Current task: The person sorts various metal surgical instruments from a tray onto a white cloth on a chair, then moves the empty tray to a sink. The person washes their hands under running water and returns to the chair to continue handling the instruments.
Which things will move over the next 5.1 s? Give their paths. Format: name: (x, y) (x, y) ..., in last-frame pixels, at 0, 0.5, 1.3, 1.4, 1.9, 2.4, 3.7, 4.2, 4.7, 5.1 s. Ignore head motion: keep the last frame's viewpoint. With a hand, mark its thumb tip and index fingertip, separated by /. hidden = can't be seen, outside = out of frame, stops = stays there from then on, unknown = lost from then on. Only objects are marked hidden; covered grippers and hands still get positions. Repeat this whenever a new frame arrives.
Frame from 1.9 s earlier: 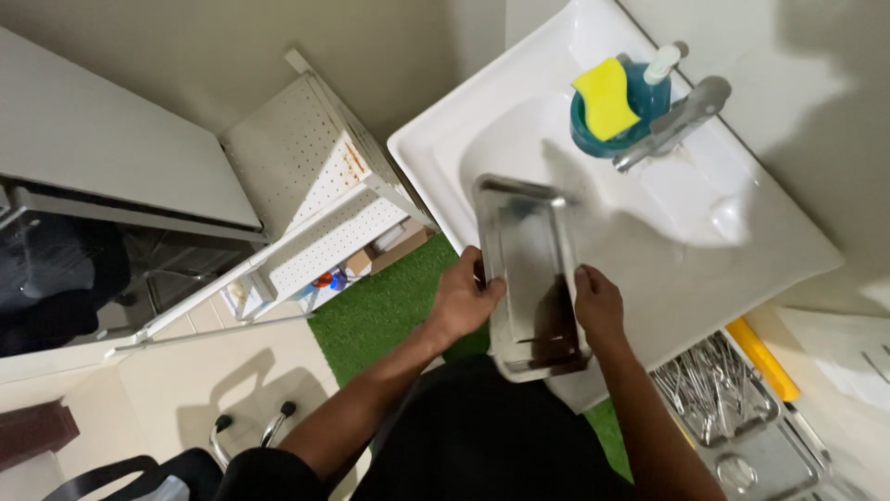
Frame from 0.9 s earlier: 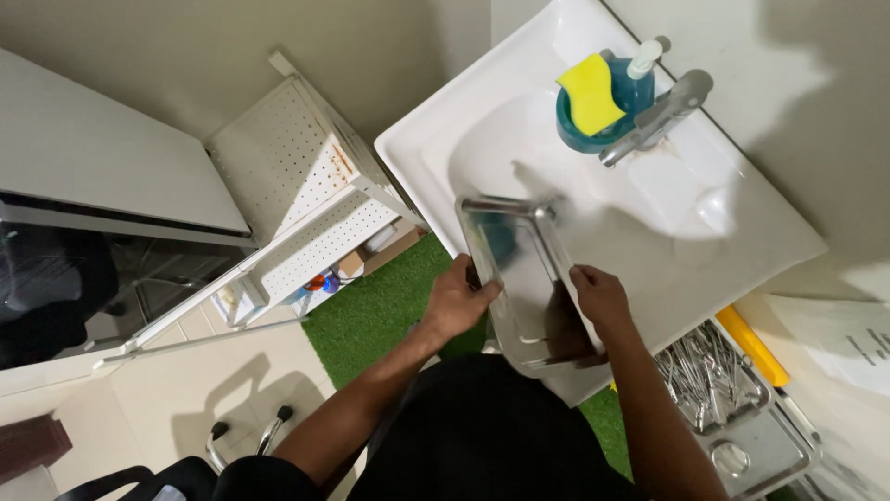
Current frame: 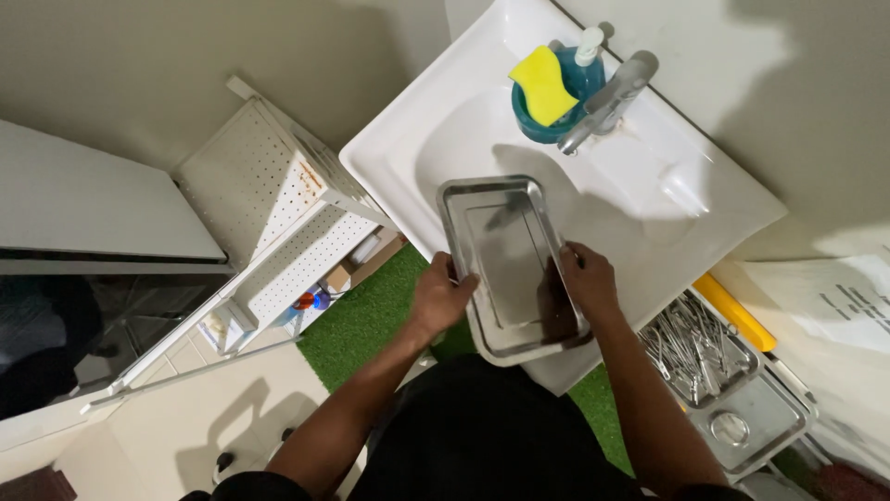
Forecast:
empty shallow steel tray: (510, 269) (548, 266) (681, 215) (674, 217) (658, 211) (645, 220) (742, 437) (753, 446) (741, 427) (739, 421)
left hand: (475, 279)/(457, 269) (511, 291)/(500, 290) (628, 252)/(627, 245) (622, 252)/(623, 248) (610, 244)/(612, 248) (602, 251)/(600, 254) (652, 369)/(651, 341) (720, 370)/(710, 368) (681, 350)/(673, 343) (641, 310)/(636, 295)
right hand: (564, 249)/(568, 244) (610, 253)/(613, 233) (746, 194)/(752, 161) (742, 190)/(747, 160) (722, 172)/(729, 154) (711, 194)/(719, 172) outside (822, 473)/(827, 475) (785, 456)/(781, 458) (776, 455)/(781, 459)

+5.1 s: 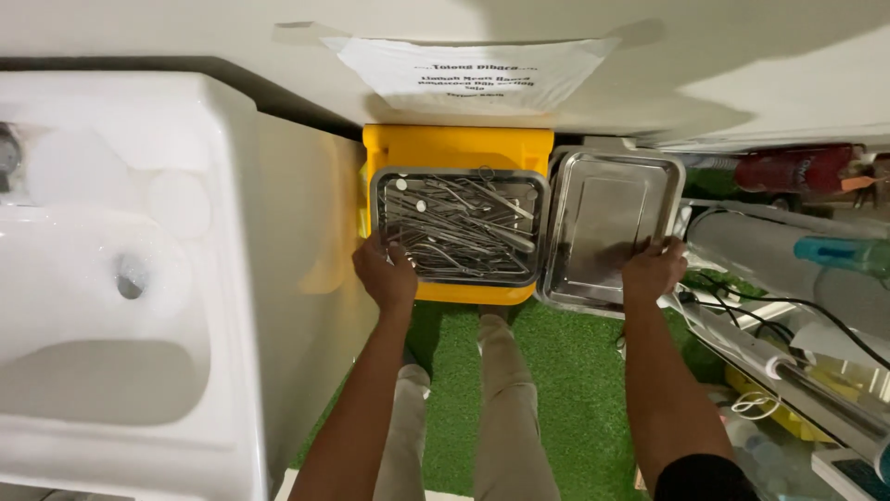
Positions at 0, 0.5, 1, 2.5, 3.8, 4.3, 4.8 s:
steel tray filled with metal instruments: (459, 227) (461, 227) (470, 257) (105, 240) (21, 262) (72, 250) (44, 256)
left hand: (393, 246)/(376, 234) (384, 238)/(373, 222) (389, 268)/(381, 255) outside (94, 313)/(109, 291) (117, 312)/(139, 290) (84, 311)/(52, 287)
right hand: (659, 243)/(668, 241) (541, 223)/(551, 221) (553, 252)/(559, 251) (277, 215)/(303, 226) (51, 319)/(7, 233) (86, 287)/(45, 241) (104, 288)/(56, 241)

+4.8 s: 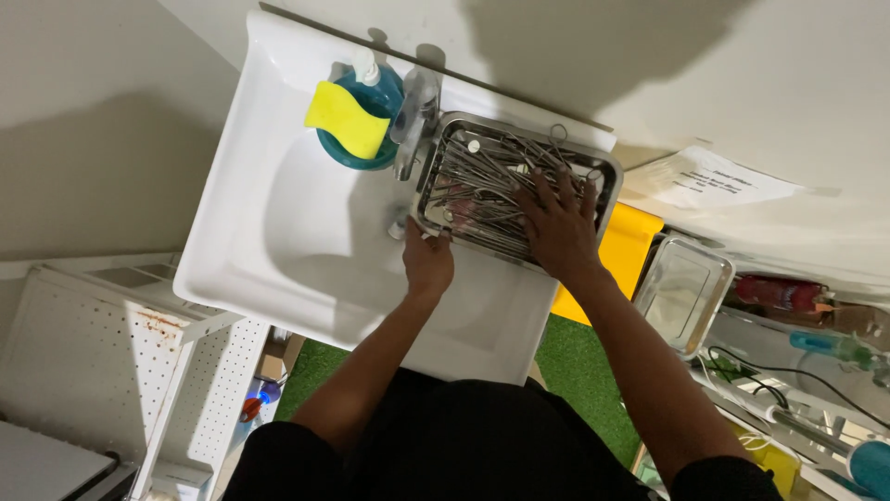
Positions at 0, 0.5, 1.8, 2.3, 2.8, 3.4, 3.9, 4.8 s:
steel tray filled with metal instruments: (516, 193) (517, 195) (531, 162) (532, 160) (532, 162) (527, 179) (530, 209) (513, 199)
left hand: (446, 232)/(409, 212) (423, 216)/(423, 201) (424, 186)/(430, 175) (428, 193)/(439, 194) (432, 194)/(438, 195) (433, 216)/(436, 213) (443, 233)/(440, 222) (423, 223)/(425, 218)
right hand: (523, 220)/(517, 188) (602, 205)/(624, 186) (618, 175)/(619, 183) (625, 182)/(624, 183) (625, 183)/(615, 191) (618, 195)/(615, 209) (620, 217)/(617, 231) (601, 211)/(602, 221)

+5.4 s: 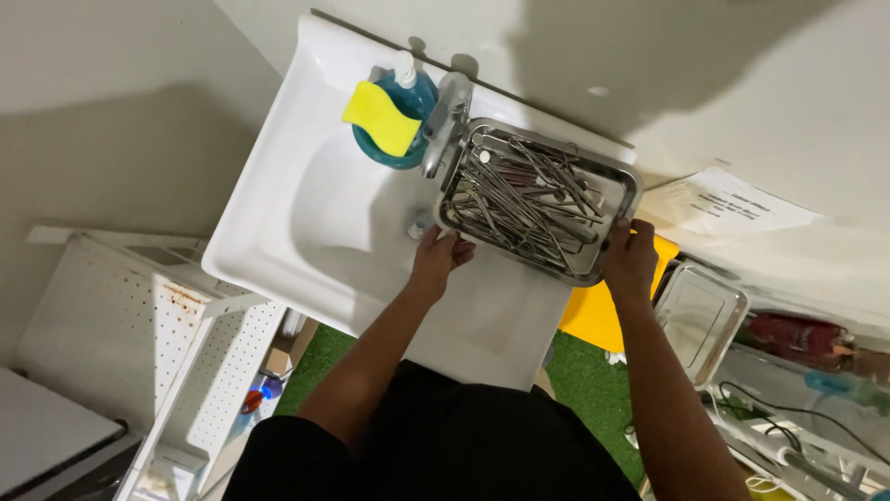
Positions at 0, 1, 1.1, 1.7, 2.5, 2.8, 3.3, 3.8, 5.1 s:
steel tray filled with metal instruments: (537, 202) (548, 216) (548, 221) (521, 224) (535, 200) (536, 201) (529, 230) (357, 302) (223, 253)
left hand: (453, 231)/(456, 223) (474, 324)/(469, 311) (473, 333)/(469, 321) (428, 330)/(425, 319) (442, 244)/(428, 233) (449, 194)/(433, 187) (441, 226)/(431, 223) (295, 364)/(290, 360) (210, 335)/(215, 334)
right hand: (623, 220)/(627, 227) (625, 240)/(639, 226) (614, 245)/(631, 228) (581, 246)/(585, 237) (616, 221)/(627, 214) (613, 224)/(616, 230) (614, 238)/(620, 239) (428, 235)/(434, 232) (247, 166)/(247, 155)

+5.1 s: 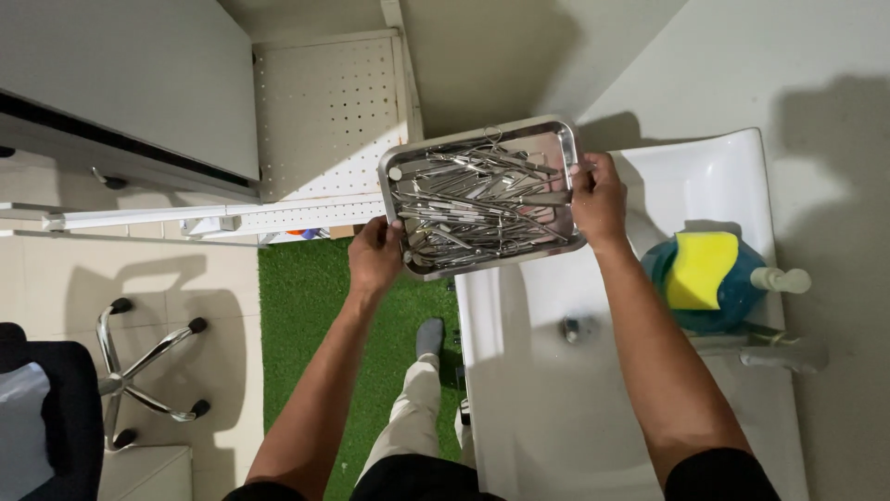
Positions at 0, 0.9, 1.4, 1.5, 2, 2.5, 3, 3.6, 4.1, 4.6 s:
round metal drain stopper: (573, 330) (573, 330) (573, 330) (573, 330) (573, 330) (573, 330) (573, 330) (565, 317) (567, 312) (549, 304)
left hand: (396, 223)/(394, 221) (389, 219)/(389, 219) (388, 221)/(388, 221) (387, 227)/(388, 227) (414, 245)/(425, 244) (494, 340)/(492, 332) (568, 360)/(561, 337) (565, 333)/(569, 311) (558, 325)/(567, 307) (553, 292)/(538, 285)
right hand: (575, 167)/(584, 159) (584, 187)/(581, 178) (577, 254)/(588, 236) (575, 272)/(586, 253) (609, 435)/(607, 418) (636, 441)/(631, 427) (743, 377)/(763, 360) (615, 326)/(602, 325) (620, 318)/(610, 320) (566, 336)/(558, 310)

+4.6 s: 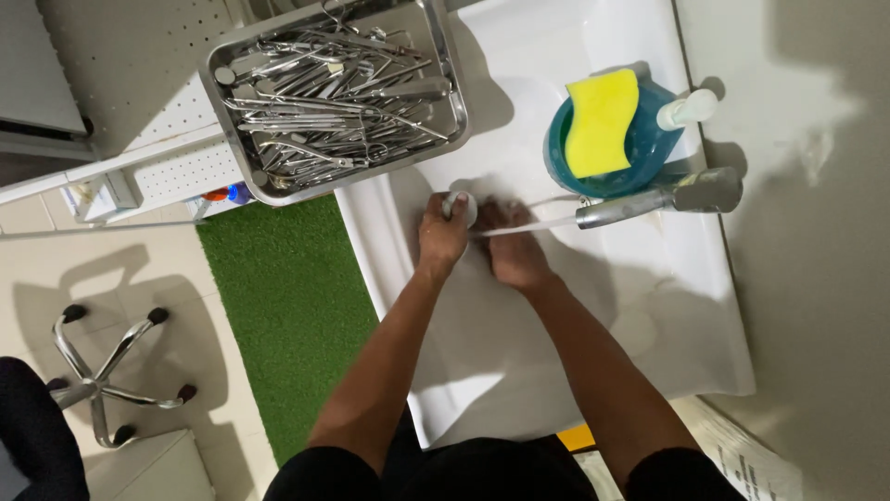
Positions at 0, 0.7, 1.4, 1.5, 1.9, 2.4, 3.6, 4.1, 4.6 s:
round metal drain stopper: (460, 209) (456, 221) (454, 228) (457, 229) (469, 222) (485, 221) (460, 216) (472, 222) (473, 219)
left hand: (463, 194)/(449, 190) (459, 226)/(442, 204) (462, 231)/(443, 215) (462, 232)/(447, 219) (469, 226)/(455, 209) (470, 203)/(480, 207) (455, 213)/(448, 203) (467, 221)/(457, 210) (463, 218)/(464, 211)
right hand: (492, 241)/(476, 214) (483, 237)/(488, 211) (477, 240)/(474, 210) (491, 231)/(511, 192) (525, 219)/(513, 227) (551, 207)/(539, 199) (483, 233)/(487, 201) (497, 253)/(502, 245) (485, 225)/(484, 215)

